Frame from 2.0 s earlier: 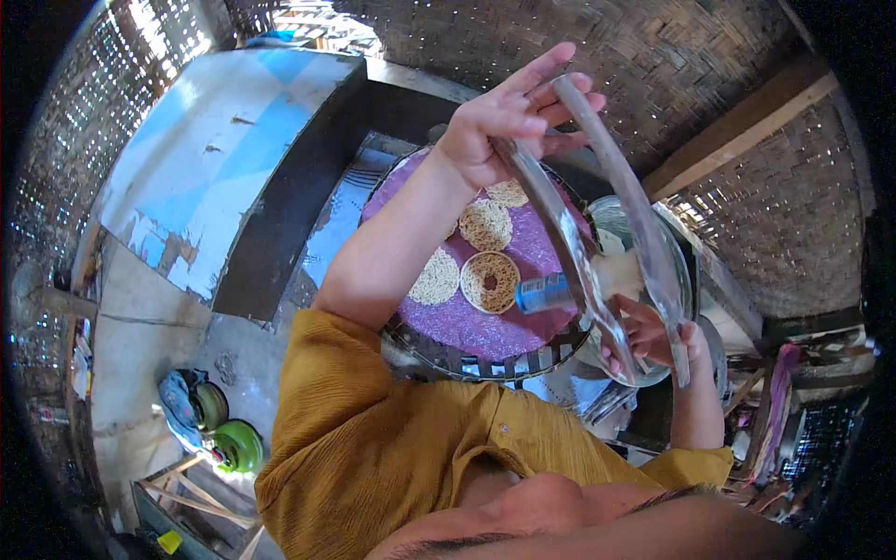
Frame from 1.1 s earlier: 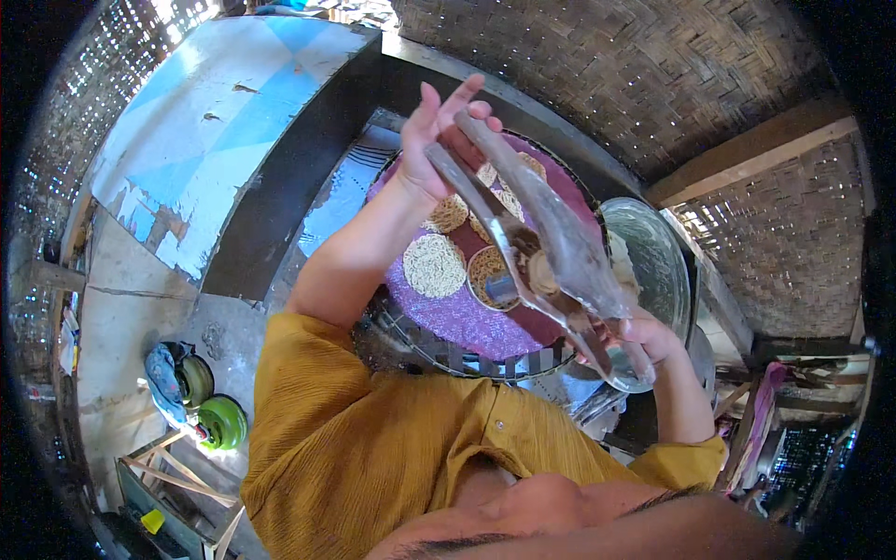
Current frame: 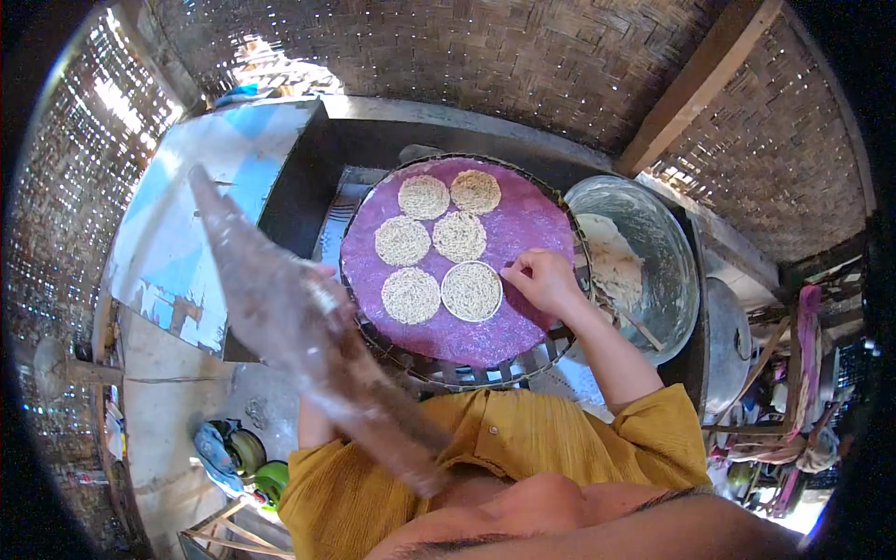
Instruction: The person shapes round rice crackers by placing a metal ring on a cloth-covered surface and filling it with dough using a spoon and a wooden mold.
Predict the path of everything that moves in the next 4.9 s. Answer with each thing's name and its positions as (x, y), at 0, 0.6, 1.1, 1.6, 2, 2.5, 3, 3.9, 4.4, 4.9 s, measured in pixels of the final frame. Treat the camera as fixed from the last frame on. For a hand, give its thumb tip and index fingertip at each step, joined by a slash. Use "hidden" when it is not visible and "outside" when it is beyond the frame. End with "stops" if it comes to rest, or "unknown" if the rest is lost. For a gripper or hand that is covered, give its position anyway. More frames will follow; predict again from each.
white ring mold: (472, 291) (496, 254) (513, 254) (494, 289) (494, 289) (494, 289) (488, 295) stops
wooden press handle with blue barrel: (336, 336) (288, 359) (291, 359) (292, 353) (301, 358) hidden hidden (527, 291) (513, 280) (501, 261)
wooden press plunger with handle: (287, 322) (238, 369) (241, 367) (241, 358) (249, 365) (374, 315) (346, 340) (591, 249) (551, 247) (525, 233)
left hand: (320, 300)/(295, 258) (282, 335)/(261, 297) (274, 338)/(257, 301) (273, 335)/(261, 300) (277, 339)/(270, 303) (358, 295)/(370, 265) (344, 300)/(365, 283) (412, 144)/(461, 78) (375, 149)/(424, 146) (362, 133)/(402, 139)
right hand: (507, 274)/(517, 274) (527, 252)/(533, 251) (538, 254)/(545, 256) (575, 253)/(581, 256) (543, 343)/(538, 346) (514, 354)/(513, 336) (502, 328)/(503, 322) (656, 282)/(576, 330) (612, 272)/(576, 308) (586, 263)/(576, 296)

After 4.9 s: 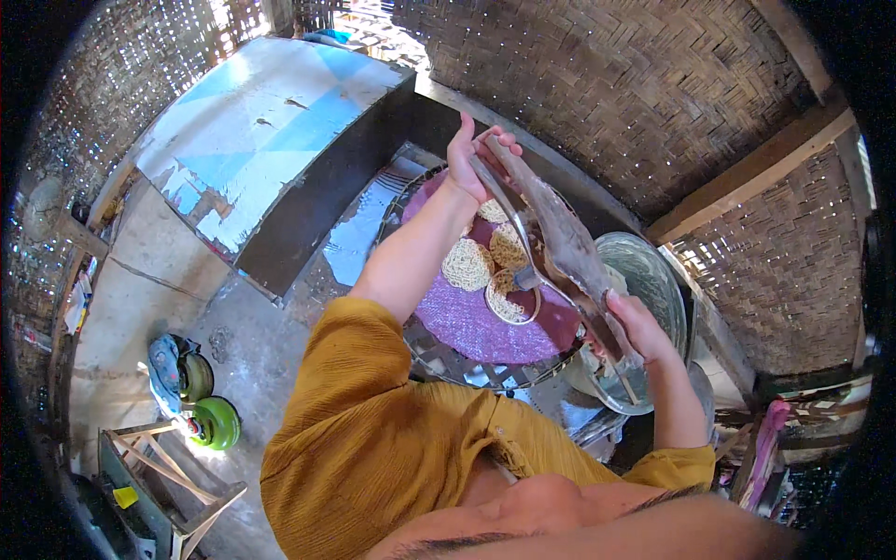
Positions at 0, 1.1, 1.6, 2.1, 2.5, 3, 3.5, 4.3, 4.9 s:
white ring mold: (512, 297) (512, 297) (512, 297) (513, 296) (517, 291) (495, 313) (461, 320) stops
wooden press handle with blue barrel: (540, 266) (557, 286) (421, 298) (361, 300) (357, 295) (355, 299) (354, 302) (481, 282) (485, 306)
wooden press plunger with handle: (570, 249) (584, 278) (397, 243) (322, 261) (323, 257) (318, 259) (316, 260) (517, 278) (508, 292)
left hand: (460, 112)/(492, 132) (485, 136)/(532, 161) (436, 235)/(439, 222) (334, 229)/(349, 235) (364, 245)/(358, 233) (361, 250)/(352, 231) (363, 256)/(352, 233) (420, 187)/(467, 174) (384, 156)/(435, 152)
right hand: (612, 292)/(590, 320) (624, 341)/(606, 334) (545, 305)/(550, 310) (539, 306)/(546, 312) (543, 304)/(549, 310) (527, 323)/(532, 327) (497, 327)/(504, 331) (558, 328)/(516, 358) (566, 329)/(551, 366)

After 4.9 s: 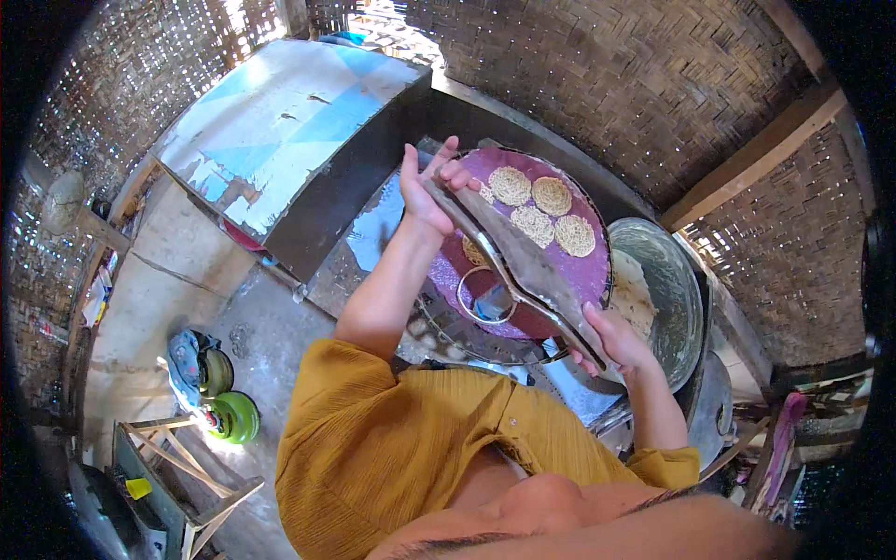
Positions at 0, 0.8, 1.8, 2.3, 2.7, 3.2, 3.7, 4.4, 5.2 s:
wooden press handle with blue barrel: (507, 280) (512, 270) (691, 321) (659, 257) (660, 234) (491, 195) (469, 202) (488, 201) (521, 208)
wooden press plunger with handle: (529, 266) (540, 262) (765, 413) (747, 398) (710, 282) (550, 251) (521, 270) (533, 277) (557, 284)
flat dough spatula: (641, 360) (641, 360) (641, 360) (641, 360) (641, 360) (652, 344) (610, 361) (627, 367) (617, 364)
left hand: (409, 142)/(456, 138) (488, 213)/(508, 220) (669, 304)/(676, 291) (659, 283)/(675, 252) (674, 249)/(676, 232) (485, 221)/(508, 185) (460, 245)/(482, 198) (471, 255)/(499, 201) (519, 271)/(520, 208)
right hand: (586, 303)/(572, 341) (580, 321)/(567, 343) (742, 370)/(795, 359) (794, 410)/(811, 405) (661, 330)/(679, 303) (671, 367)/(667, 362) (628, 375)/(621, 370) (650, 372)/(647, 371) (631, 373)/(624, 369)

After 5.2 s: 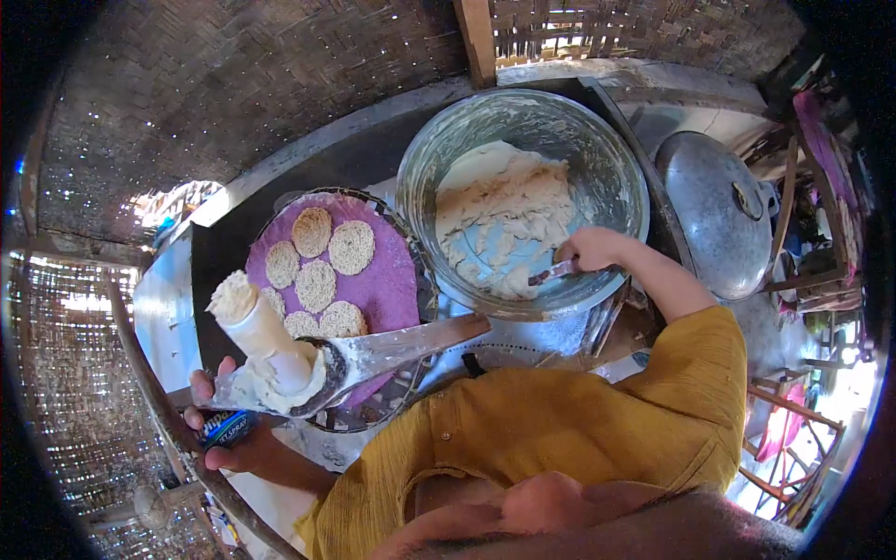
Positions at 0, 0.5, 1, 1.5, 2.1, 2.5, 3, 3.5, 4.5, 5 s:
wooden press handle with blue barrel: (182, 441) (291, 325) (441, 260) (397, 227) (447, 218) (401, 203) (434, 227) (398, 215) (413, 204) (402, 220)
wooden press plunger with handle: (305, 375) (388, 358) (478, 288) (452, 277) (486, 257) (464, 261) (473, 274) (458, 277) (466, 264) (455, 284)
flat dough spatula: (553, 272) (583, 196) (550, 231) (434, 345) (450, 329) (521, 180) (480, 277) (495, 310) (508, 276) (470, 333)
left hand: (210, 471)/(198, 412) (321, 312)/(303, 281) (462, 273)/(433, 206) (424, 235)/(410, 206) (452, 234)/(428, 211) (429, 202)/(432, 178) (445, 242)/(425, 215) (421, 224)/(415, 205) (421, 213)/(415, 198) (422, 229)/(407, 214)
right hand: (580, 265)/(571, 264) (627, 198)/(609, 182) (605, 160)/(584, 116) (551, 195)/(567, 167) (488, 224)/(501, 192) (568, 125)/(580, 93) (518, 190)/(521, 157) (588, 155)/(596, 104) (578, 147)/(598, 112) (531, 182)/(545, 143)

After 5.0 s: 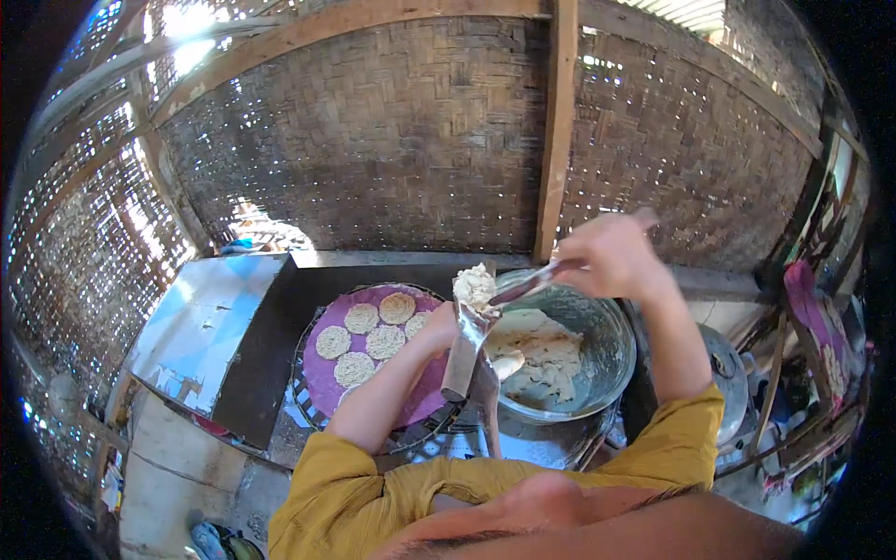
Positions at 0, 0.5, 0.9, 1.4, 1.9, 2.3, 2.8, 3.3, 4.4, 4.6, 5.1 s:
wooden press handle with blue barrel: (472, 319) (488, 327) (464, 305) (479, 307) (497, 302) (491, 312) (481, 302) (360, 295) (363, 369) (350, 363) (311, 398)
wooden press plunger with handle: (490, 374) (504, 366) (494, 360) (505, 357) (523, 359) (513, 362) (500, 370) (457, 365) (358, 357) (373, 349) (326, 345)
flat dough spatula: (552, 273) (553, 276) (565, 255) (559, 318) (555, 330) (541, 323) (556, 333) hidden hidden hidden hidden
left hand: (485, 326)/(474, 319) (496, 332)/(480, 321) (484, 312)/(485, 301) (499, 315)/(496, 302) (506, 297)/(509, 296) (503, 316)/(500, 299) (497, 326)/(499, 308) (403, 328)/(402, 302) (376, 397)/(373, 373) (355, 377)/(363, 355) (224, 347)/(228, 234)
right hand: (565, 278)/(574, 263) (568, 284)/(575, 270) (597, 276)/(605, 266) (583, 333)/(590, 329) (570, 335)/(579, 328) (552, 333)/(563, 330) (569, 343)/(578, 341) (525, 354)/(479, 359) (374, 437)/(355, 370) (385, 426)/(387, 348) (419, 413)/(406, 420)

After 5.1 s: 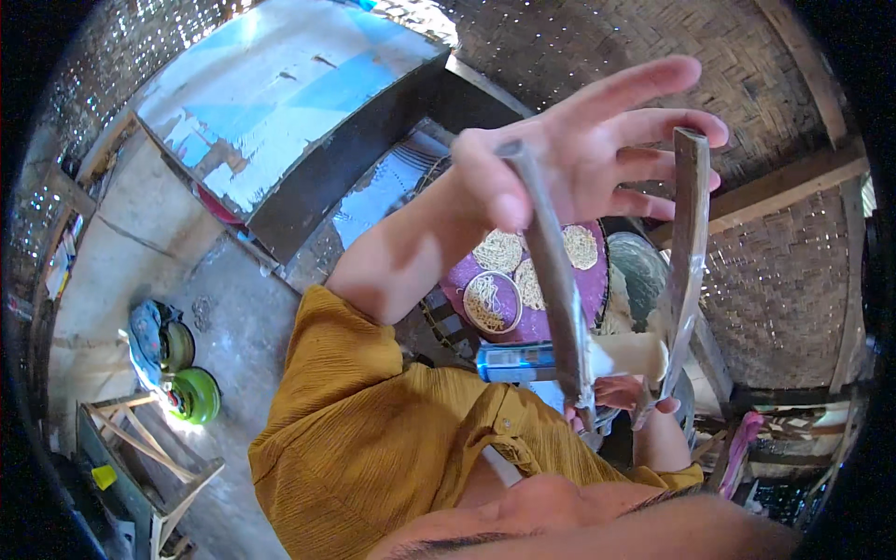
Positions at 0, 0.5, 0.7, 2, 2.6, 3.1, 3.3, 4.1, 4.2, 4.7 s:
white ring mold: (491, 302) (491, 302) (491, 302) (491, 302) (491, 302) (491, 302) (491, 302) (488, 304) (502, 297) (580, 294)
wooden press handle with blue barrel: (571, 350) (531, 274) (521, 271) (535, 294) (524, 295) (534, 296) (574, 273) (329, 256) (336, 253) (337, 249)
wooden press plunger with handle: (678, 329) (588, 258) (573, 252) (581, 288) (566, 288) (576, 291) (623, 277) (265, 260) (271, 255) (277, 238)
left hand: (535, 221)/(677, 51) (455, 91)/(510, 84) (424, 87)/(487, 81) (442, 104)/(506, 110) (439, 122)/(487, 124) (440, 115)/(505, 118) (496, 160)/(558, 154) (371, 244)/(354, 202) (378, 243)/(359, 199) (341, 228)/(376, 189)
right hand: (642, 407)/(560, 363) (628, 334)/(568, 318) (617, 333)/(565, 315) (621, 382)/(577, 358) (608, 370)/(570, 353) (615, 383)/(586, 352) (636, 374)/(606, 327) (521, 307)/(523, 312) (538, 303)/(539, 306) (600, 310)/(600, 316)

